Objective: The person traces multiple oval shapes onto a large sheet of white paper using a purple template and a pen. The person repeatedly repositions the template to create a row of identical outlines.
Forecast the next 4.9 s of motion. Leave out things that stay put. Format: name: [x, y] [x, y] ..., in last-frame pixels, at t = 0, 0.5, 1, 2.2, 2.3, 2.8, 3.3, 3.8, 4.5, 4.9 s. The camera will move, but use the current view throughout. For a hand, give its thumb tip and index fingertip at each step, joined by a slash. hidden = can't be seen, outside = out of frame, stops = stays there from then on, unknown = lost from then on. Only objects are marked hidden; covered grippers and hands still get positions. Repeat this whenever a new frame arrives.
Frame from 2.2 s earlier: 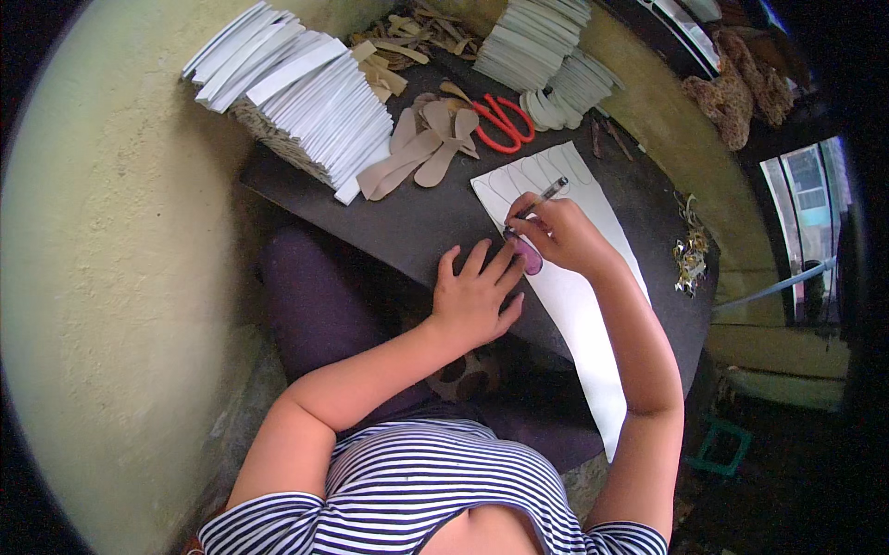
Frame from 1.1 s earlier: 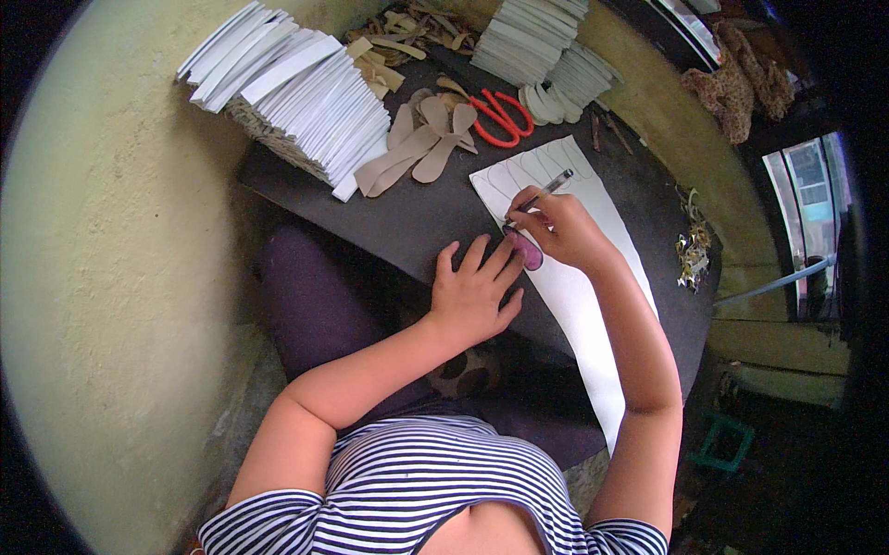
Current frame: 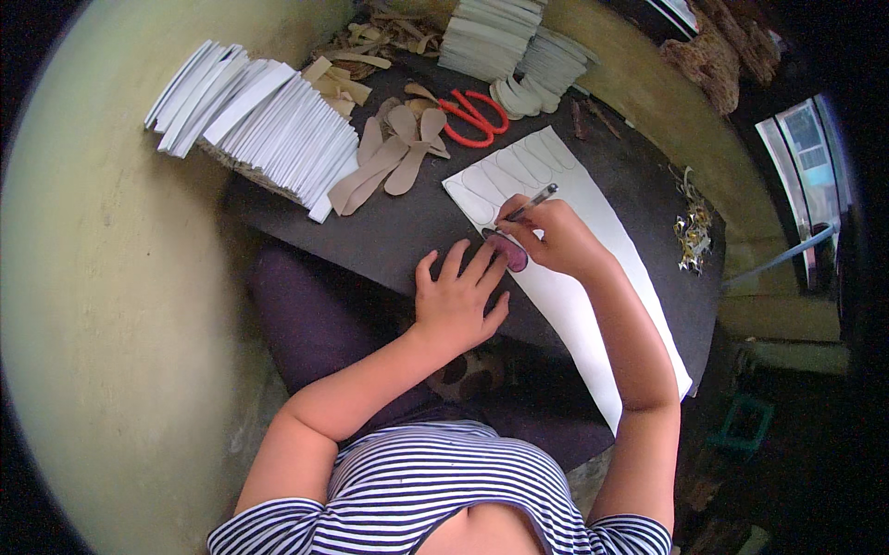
black and clear pen: [528, 207] [536, 220] [541, 230] [562, 273] [562, 273] [569, 259] [558, 279] [560, 272] [551, 289] [555, 295]
left hand: [501, 297]/[500, 256] [503, 301]/[499, 256] [504, 299]/[499, 254] [501, 297]/[498, 255] [501, 297]/[499, 255] [501, 297]/[498, 254] [498, 297]/[497, 254] [497, 298]/[498, 252] [483, 273]/[500, 245] [476, 245]/[502, 246]
right hand: [505, 227]/[505, 222] [516, 240]/[514, 232] [520, 242]/[515, 234] [530, 270]/[536, 263] [530, 270]/[536, 264] [535, 258]/[538, 252] [520, 279]/[529, 270] stops

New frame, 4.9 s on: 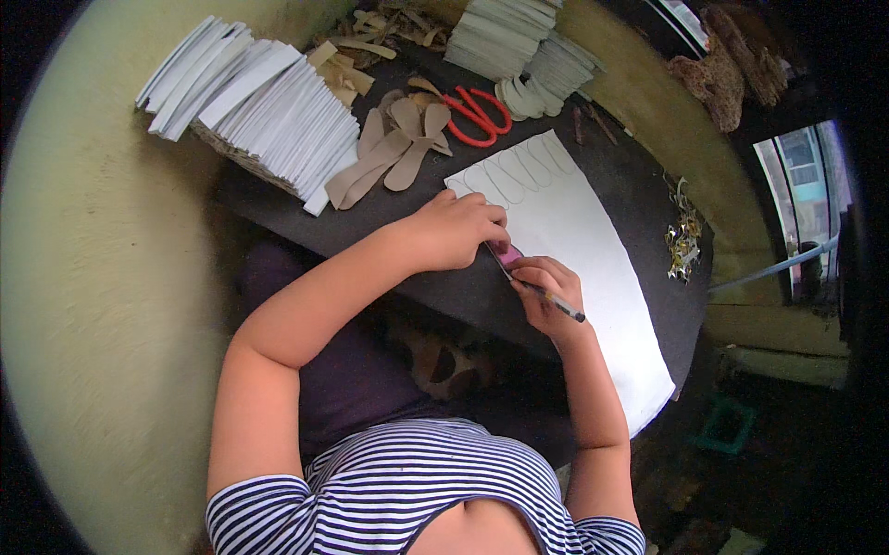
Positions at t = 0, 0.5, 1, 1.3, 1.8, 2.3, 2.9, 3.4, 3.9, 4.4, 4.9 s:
black and clear pen: [549, 298] [548, 306] [546, 307] [543, 309] [536, 305] [529, 311] [524, 310] [533, 312] [663, 357] [577, 202] [559, 224]
left hand: [471, 245]/[496, 246] [475, 246]/[499, 251] [476, 247]/[502, 249] [474, 247]/[501, 248] [476, 245]/[498, 249] [472, 243]/[499, 250] [470, 243]/[498, 248] [471, 243]/[498, 249] [469, 246]/[492, 248] [470, 276]/[490, 256] [504, 270]/[520, 253]
right hand: [512, 282]/[519, 273] [511, 286]/[516, 275] [512, 285]/[514, 275] [511, 284]/[513, 274] [508, 279]/[506, 269] [508, 279]/[500, 266] [505, 280]/[497, 266] [507, 286]/[503, 269] [653, 336]/[658, 319] [562, 184]/[562, 170] [544, 218]/[542, 202]

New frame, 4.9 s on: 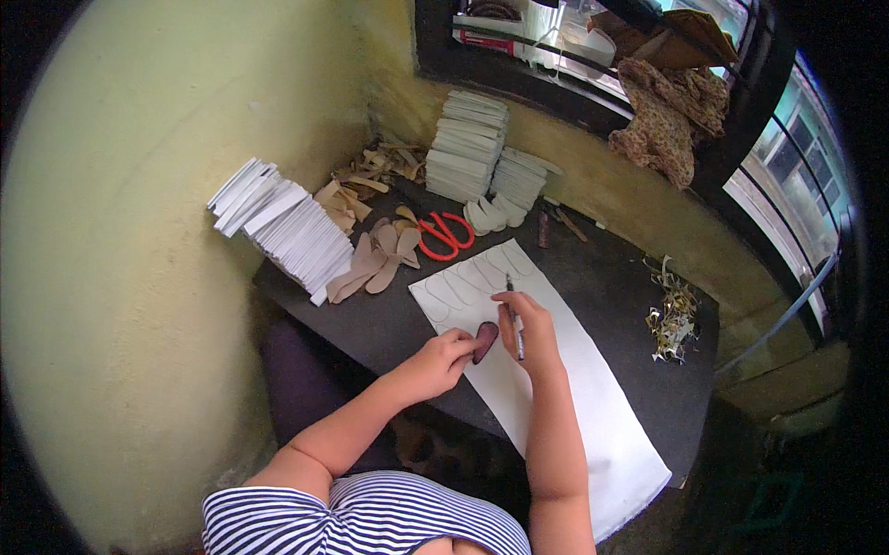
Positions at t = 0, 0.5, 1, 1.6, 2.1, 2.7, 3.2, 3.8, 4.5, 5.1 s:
black and clear pen: [515, 318] [497, 335] [513, 337] [501, 339] [494, 343] [491, 341] [495, 342] [495, 336] [498, 330] [509, 328]
purple oval template: [483, 341] [488, 339] [503, 339] [479, 329] [473, 329] stops
left hand: [467, 359]/[483, 345] [421, 318]/[428, 298] [427, 326]/[429, 305] [426, 329]/[430, 309] [439, 347]/[449, 322] [447, 354]/[456, 329] unknown
right hand: [502, 313]/[497, 299] [483, 352]/[483, 321] [497, 353]/[499, 324] [488, 348]/[483, 322] [484, 347]/[478, 325] [484, 347]/[473, 323] [488, 344]/[478, 325] [481, 342]/[478, 322] [480, 338]/[477, 319] [486, 326]/[481, 310]

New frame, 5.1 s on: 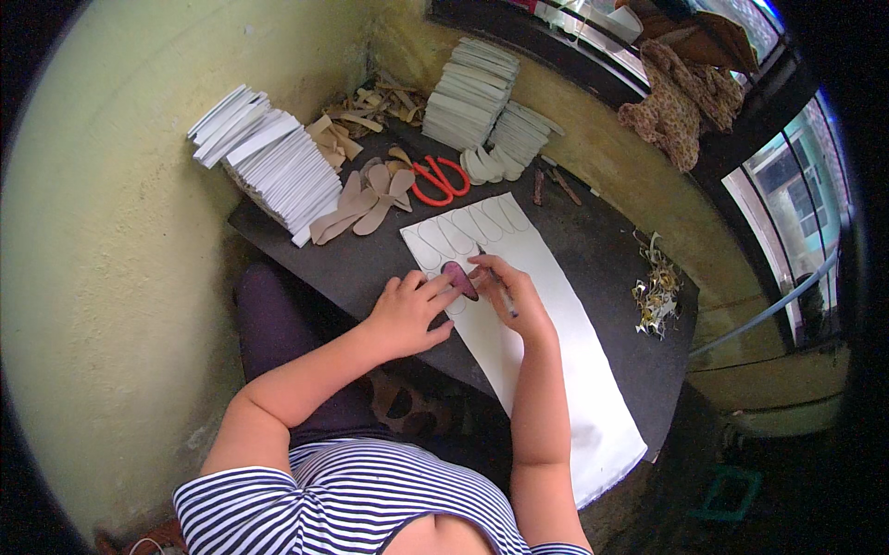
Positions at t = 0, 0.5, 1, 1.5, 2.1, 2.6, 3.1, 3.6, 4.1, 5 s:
black and clear pen: [500, 284] [535, 264] [514, 266] [513, 264] [496, 258] [472, 250] [469, 251] [475, 245] [487, 239] [486, 247]
left hand: [446, 327]/[456, 290] [464, 330]/[465, 293] [459, 333]/[464, 291] [457, 332]/[462, 292] [461, 334]/[463, 293] [467, 333]/[467, 292] stops
right hand: [476, 281]/[472, 263] [505, 257]/[502, 251] [483, 269]/[486, 262] [480, 268]/[483, 263] [462, 269]/[468, 263] [452, 272]/[460, 264] [453, 271]/[457, 264] [455, 270]/[462, 263] [464, 265]/[467, 259] [464, 264]/[468, 260]

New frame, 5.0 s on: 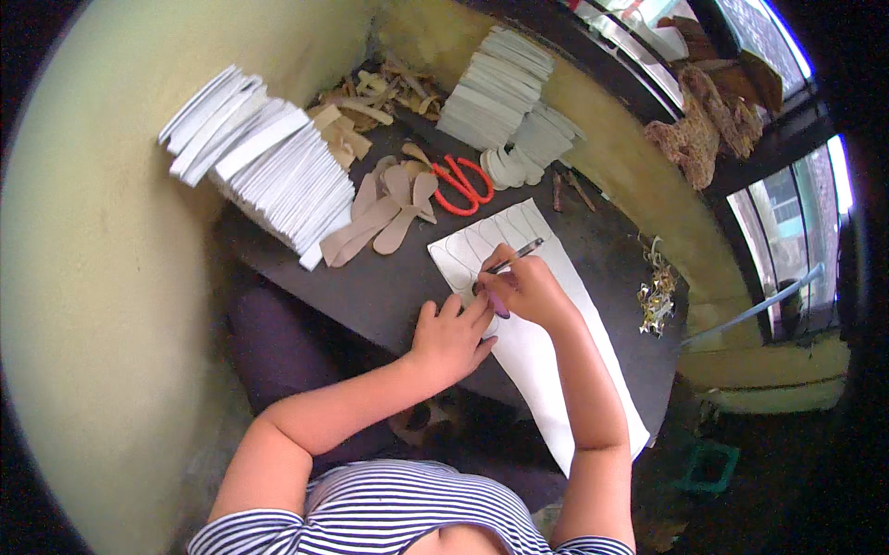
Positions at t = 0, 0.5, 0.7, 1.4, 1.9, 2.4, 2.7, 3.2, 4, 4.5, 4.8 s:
black and clear pen: [511, 259] [500, 264] [503, 262] [507, 257] [513, 257] [506, 264] [521, 276] [521, 293] [517, 299] [537, 333] [536, 338]
right hand: [488, 277]/[492, 272] [479, 281]/[485, 271] [480, 281]/[486, 275] [482, 279]/[489, 270] [489, 273]/[496, 267] [481, 279]/[490, 273] [493, 284]/[499, 277] [497, 298]/[507, 293] [499, 303]/[503, 295] [510, 323]/[519, 317] [509, 326]/[520, 319]

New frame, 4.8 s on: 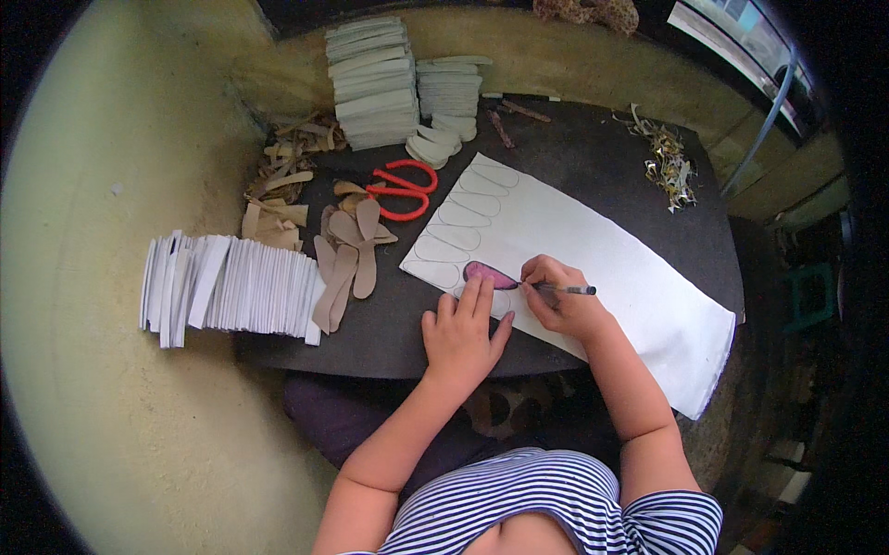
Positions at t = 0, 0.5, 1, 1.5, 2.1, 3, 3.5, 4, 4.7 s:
black and clear pen: [558, 287] [561, 283] [570, 267] [563, 270] [562, 277] [553, 294] [553, 291] [547, 302] [545, 308]
left hand: [507, 318]/[485, 281] [507, 318]/[485, 281] [506, 322]/[486, 282] [502, 324]/[484, 283] [502, 324]/[485, 281] [503, 323]/[484, 281] [501, 321]/[482, 277] [483, 306]/[481, 277] [484, 306]/[483, 276]
right hand: [526, 290]/[532, 278] [527, 290]/[532, 281] [530, 276]/[538, 272] [526, 280]/[533, 277] [526, 286]/[533, 278] [518, 298]/[521, 287] [519, 297]/[524, 288] [509, 303]/[515, 293] [507, 304]/[511, 295]

